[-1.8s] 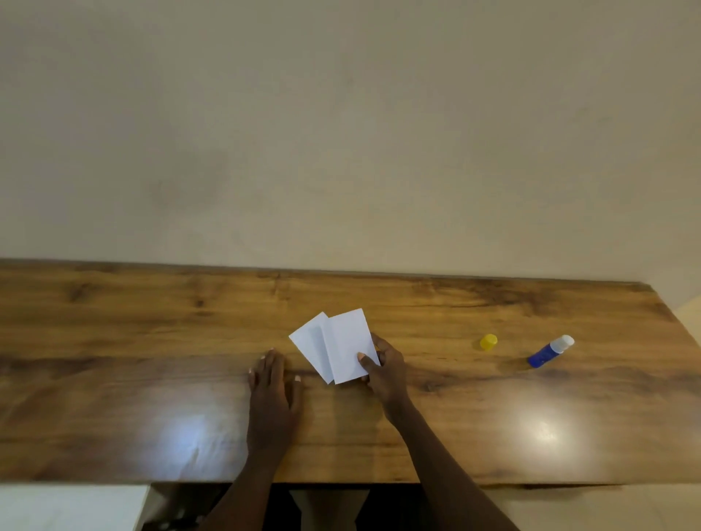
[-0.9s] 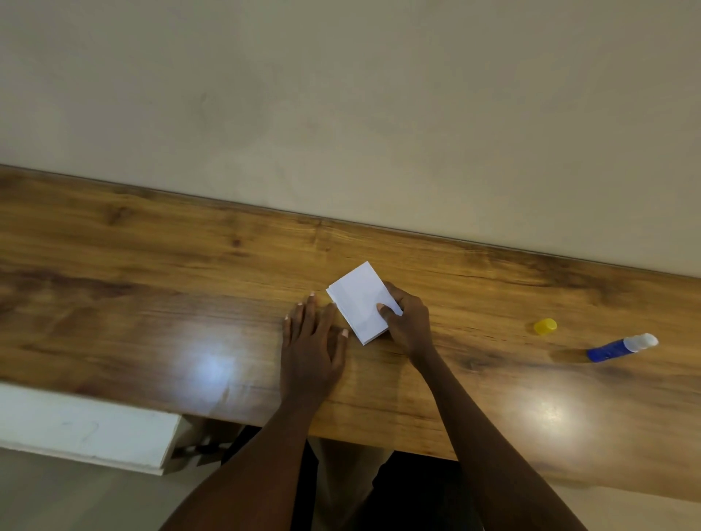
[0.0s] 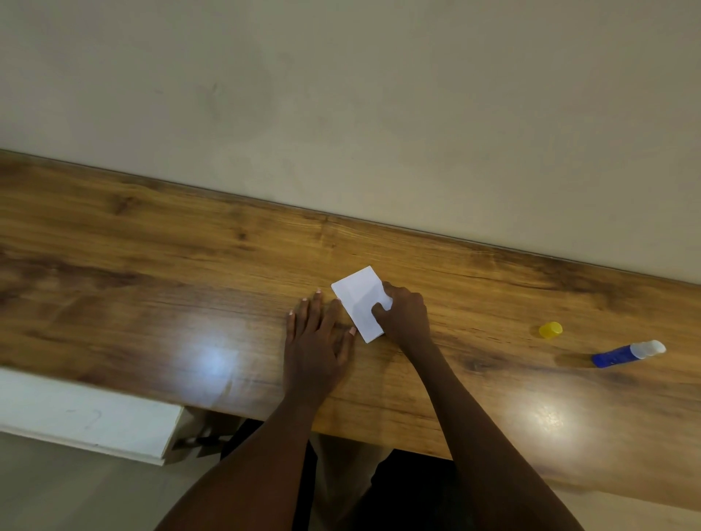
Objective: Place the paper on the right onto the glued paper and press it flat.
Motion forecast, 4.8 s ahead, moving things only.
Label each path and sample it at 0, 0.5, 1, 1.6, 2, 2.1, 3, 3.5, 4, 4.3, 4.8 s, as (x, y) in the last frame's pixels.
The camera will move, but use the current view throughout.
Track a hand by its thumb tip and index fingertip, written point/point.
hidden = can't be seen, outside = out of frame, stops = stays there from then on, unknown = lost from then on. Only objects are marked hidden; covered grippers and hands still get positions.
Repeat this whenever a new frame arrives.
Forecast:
right hand: (375, 300)/(384, 282) (373, 308)/(352, 272) (347, 320)/(338, 285) (376, 303)/(376, 267) (398, 326)/(398, 308) (394, 331)/(394, 314) (349, 305)/(341, 285) (375, 358)/(367, 332) (375, 320)/(372, 297) (363, 320)/(368, 294) (354, 326)/(361, 293)

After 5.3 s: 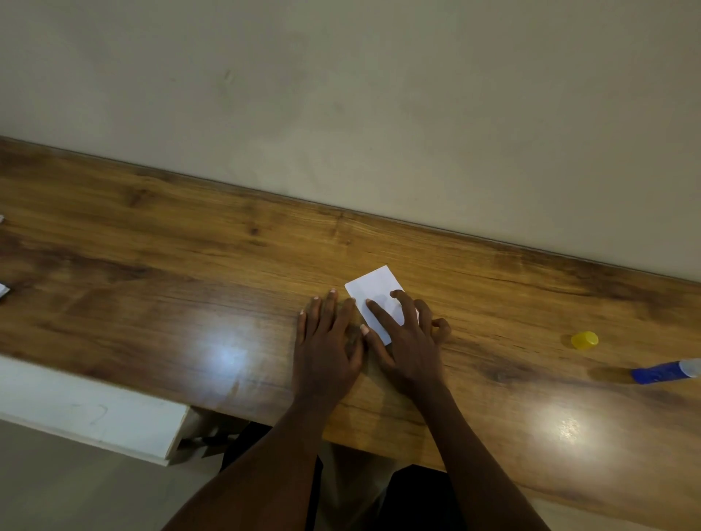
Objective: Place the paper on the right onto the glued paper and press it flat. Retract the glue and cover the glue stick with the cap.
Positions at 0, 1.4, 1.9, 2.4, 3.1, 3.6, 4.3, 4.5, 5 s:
white paper sheet: (383, 304) (399, 306) (404, 299) stops
left hand: (358, 330)/(347, 293) (365, 330)/(350, 292) (385, 347)/(356, 291) (587, 350)/(582, 303) unknown
right hand: (367, 331)/(372, 297) (394, 316)/(404, 303) (586, 370)/(617, 372) (630, 364)/(666, 351) unknown

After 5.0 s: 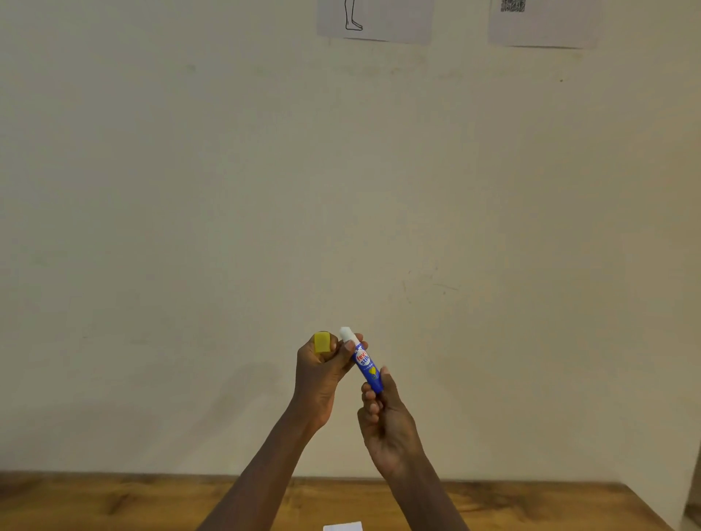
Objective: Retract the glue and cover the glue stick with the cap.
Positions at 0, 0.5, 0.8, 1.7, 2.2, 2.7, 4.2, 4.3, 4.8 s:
right hand: (377, 373)/(359, 382) (372, 381)/(362, 380) (379, 374)/(356, 397) (379, 381)/(359, 387) (382, 381)/(361, 387) (385, 375)/(360, 391) (369, 387)/(367, 382) (372, 383)/(366, 381) (380, 381)/(359, 384)

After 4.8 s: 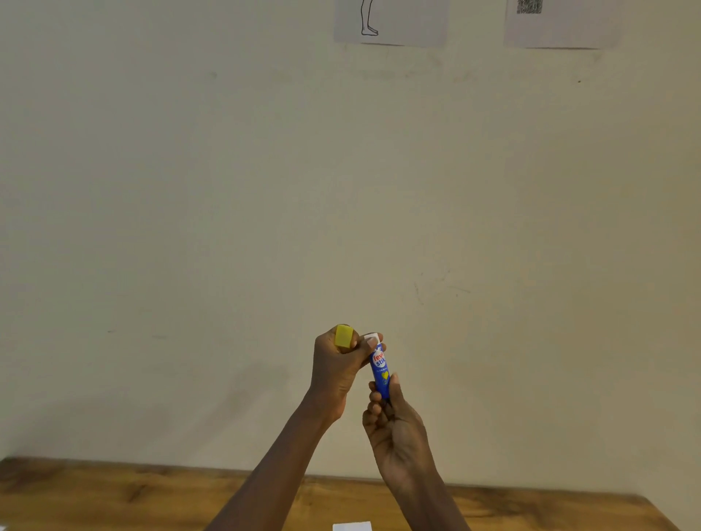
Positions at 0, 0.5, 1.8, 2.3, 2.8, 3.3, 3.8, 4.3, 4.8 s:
blue glue stick: (379, 367) (375, 366) (390, 382) (381, 374) (378, 379) (377, 388) (379, 377) (385, 417) (443, 513)
yellow glue cap: (344, 336) (334, 341) (356, 352) (362, 340) (373, 349) (369, 356) (373, 346) (387, 387) (447, 490)
left hand: (373, 337)/(358, 351) (365, 336)/(351, 352) (382, 350)/(373, 363) (353, 331)/(382, 338) (367, 342)/(392, 347) (361, 349)/(387, 366) (366, 342)/(393, 359) (380, 384)/(397, 380) (367, 493)/(363, 482)
right hand: (391, 379)/(370, 382) (385, 379)/(368, 387) (396, 395)/(380, 408) (381, 387)/(365, 400) (377, 392)/(367, 406) (371, 393)/(367, 400) (373, 383)/(369, 384) (383, 416)/(386, 427) (440, 516)/(444, 517)

